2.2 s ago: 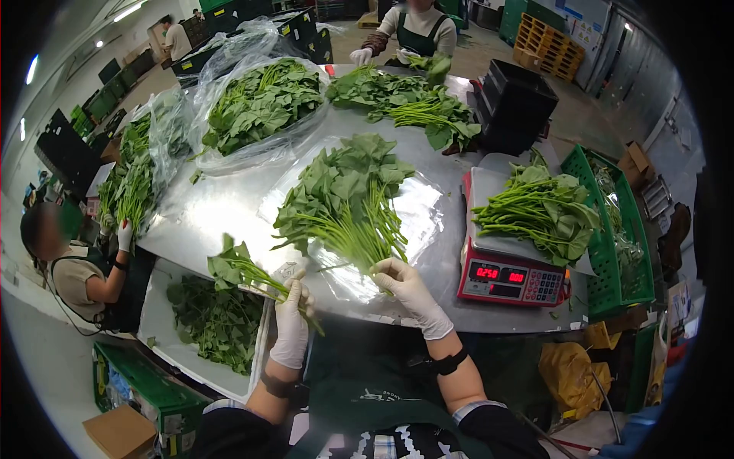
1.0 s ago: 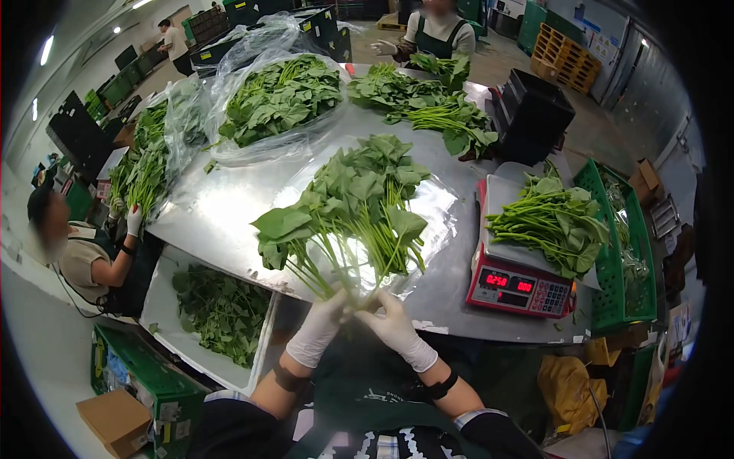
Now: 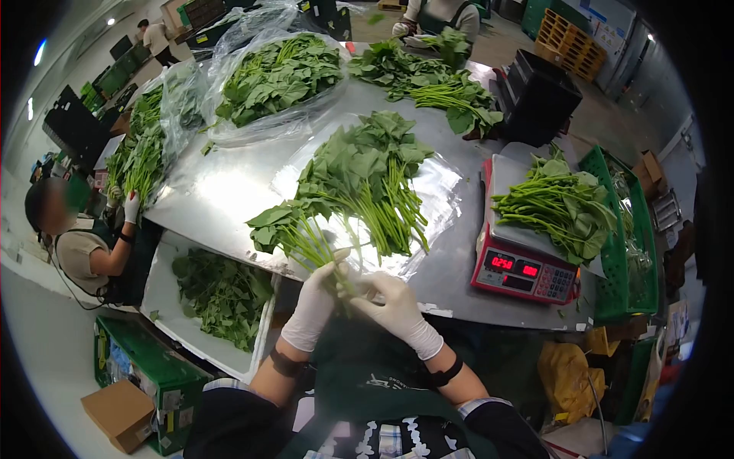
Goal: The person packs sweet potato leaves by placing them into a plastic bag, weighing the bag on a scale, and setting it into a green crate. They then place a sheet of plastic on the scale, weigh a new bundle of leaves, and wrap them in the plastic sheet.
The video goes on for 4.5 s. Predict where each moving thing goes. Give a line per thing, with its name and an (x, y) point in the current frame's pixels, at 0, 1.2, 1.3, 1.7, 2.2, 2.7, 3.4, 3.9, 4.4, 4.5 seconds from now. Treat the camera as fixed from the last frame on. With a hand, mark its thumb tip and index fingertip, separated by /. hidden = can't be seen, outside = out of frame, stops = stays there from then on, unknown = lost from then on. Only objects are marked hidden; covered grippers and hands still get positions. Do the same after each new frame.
bunch of sweet potato leaves: (300, 241) (265, 248) (281, 244) (302, 248) (295, 234) (289, 247) (266, 241) (296, 244) stops
sweet potato leaf with long stalk: hidden hidden hidden hidden hidden hidden hidden hidden (405, 185) (469, 145)
left hand: (329, 263)/(345, 252) (288, 253)/(297, 250) (298, 253)/(306, 251) (311, 255)/(320, 248) (339, 270)/(337, 262) (312, 254)/(312, 252) (301, 259)/(312, 262) (317, 254)/(327, 252) (320, 260)/(332, 258) (321, 261)/(333, 259)
right hand: (355, 296)/(358, 281) (360, 262)/(364, 261) (358, 264)/(361, 261) (341, 294)/(341, 273) (349, 286)/(355, 277) (362, 294)/(367, 292) (383, 232)/(389, 228) (399, 235)/(407, 227) (413, 219)/(416, 211) (428, 216)/(435, 207)

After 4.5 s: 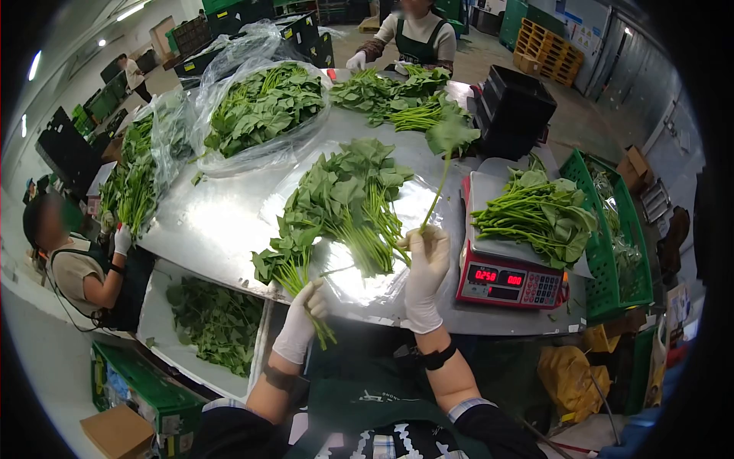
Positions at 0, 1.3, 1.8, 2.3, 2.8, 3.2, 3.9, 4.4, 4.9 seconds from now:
left hand: (310, 284)/(321, 282) (314, 287)/(324, 286) (314, 288)/(324, 288) (313, 287)/(323, 287) (314, 287)/(324, 287) (314, 287)/(324, 286) (315, 287)/(325, 285) (322, 294)/(329, 286) (329, 294)/(333, 290)
right hand: (407, 236)/(413, 227) (375, 233)/(377, 227) (393, 238)/(396, 228) (393, 246)/(394, 239) (426, 218)/(423, 208) (404, 237)/(395, 228) (353, 280)/(349, 275) (336, 306)/(332, 302) (339, 308)/(335, 305)

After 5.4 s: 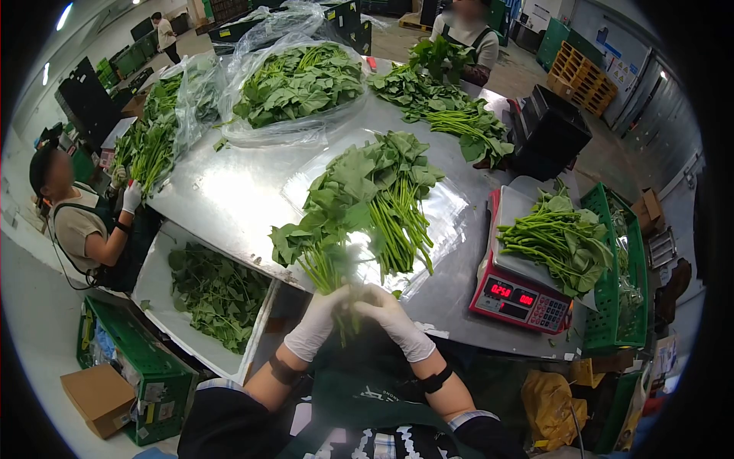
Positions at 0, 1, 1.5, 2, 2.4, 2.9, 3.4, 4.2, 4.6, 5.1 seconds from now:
bunch of sweet potato leaves: (319, 252) (316, 250) (303, 252) (318, 253) (334, 251) (333, 251) (331, 253) (301, 244) (241, 229) (230, 235)
left hand: (348, 285)/(351, 283) (349, 284)/(349, 280) (330, 270)/(331, 265) (342, 278)/(348, 279) (354, 285)/(359, 288) (354, 284)/(360, 287) (354, 286)/(359, 288) (320, 260)/(330, 261) (272, 240)/(282, 234) (257, 245)/(264, 238)
right hand: (356, 302)/(353, 299) (357, 301)/(360, 293) (407, 289)/(403, 285) (378, 268)/(381, 248) (393, 252)/(400, 228) (382, 278)/(381, 263) (373, 285)/(370, 271) (321, 336)/(313, 312) (395, 289)/(395, 282) (362, 262)/(361, 261)

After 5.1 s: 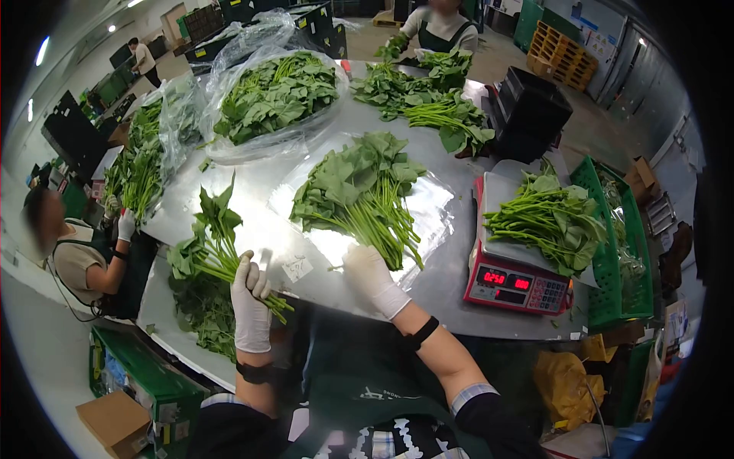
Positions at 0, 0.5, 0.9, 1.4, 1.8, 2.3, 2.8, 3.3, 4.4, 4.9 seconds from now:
bunch of sweet potato leaves: (218, 252) (149, 270) (236, 250) (251, 247) (265, 249) (293, 238) (282, 229) (282, 246) (302, 238) (291, 240)
leafy sweet potato sprig: hidden hidden hidden (386, 154) (424, 131) hidden hidden hidden hidden hidden
left hand: (245, 259)/(251, 252) (207, 298)/(218, 292) (266, 266)/(276, 261) (283, 267)/(292, 264) (295, 267)/(304, 263) (323, 276)/(325, 269) (328, 277)/(325, 272) (320, 274)/(322, 266) (329, 280)/(332, 270) (321, 277)/(325, 265)
right hand: (350, 264)/(350, 264) (248, 308)/(236, 284) (377, 258)/(383, 252) (406, 233)/(408, 225) (420, 227)/(423, 218) (340, 288)/(333, 282) (340, 299)/(344, 289) (309, 321)/(309, 307) (344, 299)/(349, 291) (336, 306)/(345, 295)

